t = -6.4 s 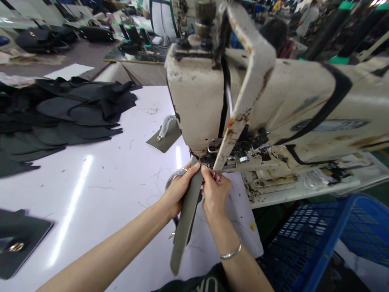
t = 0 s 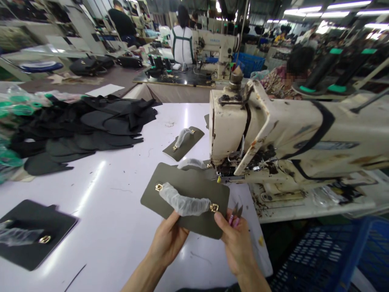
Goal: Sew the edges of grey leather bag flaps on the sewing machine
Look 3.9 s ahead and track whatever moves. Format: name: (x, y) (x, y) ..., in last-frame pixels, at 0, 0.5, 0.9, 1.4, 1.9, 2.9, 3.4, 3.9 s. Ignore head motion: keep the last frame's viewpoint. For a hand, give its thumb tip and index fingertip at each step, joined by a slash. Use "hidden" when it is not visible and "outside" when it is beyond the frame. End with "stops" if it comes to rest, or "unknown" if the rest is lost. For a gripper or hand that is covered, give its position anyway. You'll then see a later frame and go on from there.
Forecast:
grey leather bag flap with wrapped handle: (185, 200) (189, 224) (185, 207) (195, 170) (196, 162) (198, 159) (197, 156) (194, 154)
pink thread snips: (235, 217) (237, 202) (232, 197) (231, 192) (231, 186) (229, 185) (227, 185) (224, 183)
right hand: (219, 214)/(216, 207) (221, 205)/(222, 211) (215, 195)/(221, 179) (217, 188)/(213, 198) (217, 178)/(214, 188) (218, 175)/(214, 185) (217, 176)/(209, 183) (215, 174)/(208, 180)

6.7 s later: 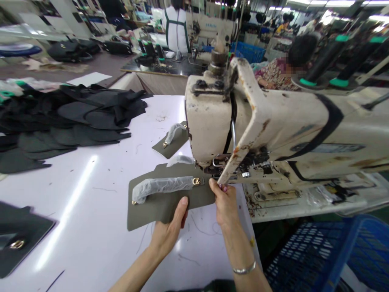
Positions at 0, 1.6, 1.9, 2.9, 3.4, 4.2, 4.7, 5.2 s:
grey leather bag flap with wrapped handle: (178, 162) (133, 164) (160, 117) (179, 123) stops
grey leather bag flap with wrapped handle: (169, 195) (169, 197) (179, 194) (187, 192) (186, 192) (182, 192) (185, 192) (186, 192)
pink thread snips: (224, 187) (187, 176) (197, 197) (227, 186) (226, 193) (228, 190) (232, 191) (233, 195)
right hand: (211, 180)/(219, 194) (189, 165)/(182, 169) (191, 197)/(185, 198) (217, 186)/(224, 199) (214, 189)/(217, 201) (212, 191)/(215, 200) (220, 189)/(216, 198) (220, 195)/(213, 202)

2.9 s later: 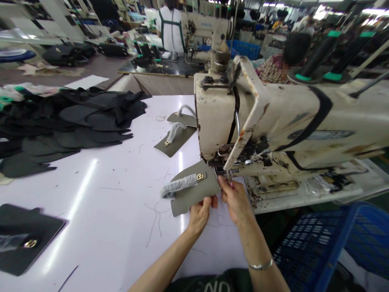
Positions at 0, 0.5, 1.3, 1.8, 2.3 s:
pink thread snips: (230, 178) (229, 184) (231, 182) (234, 182) (235, 187)
right hand: (220, 178)/(227, 191) (218, 181)/(220, 193) (216, 183)/(219, 192) (223, 181)/(219, 190) (223, 186)/(217, 194)

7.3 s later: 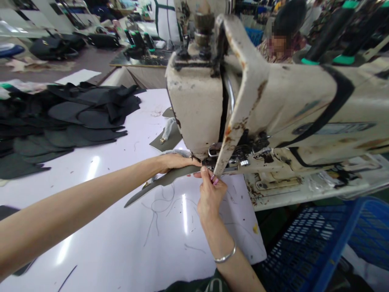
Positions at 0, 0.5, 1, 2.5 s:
grey leather bag flap with wrapped handle: (165, 178) (167, 191) (190, 207) (202, 207)
pink thread snips: (215, 179) (216, 180) (221, 180) (225, 180)
right hand: (205, 167)/(196, 175) (204, 168)/(200, 177) (207, 171)/(210, 185) (207, 182)/(206, 187)

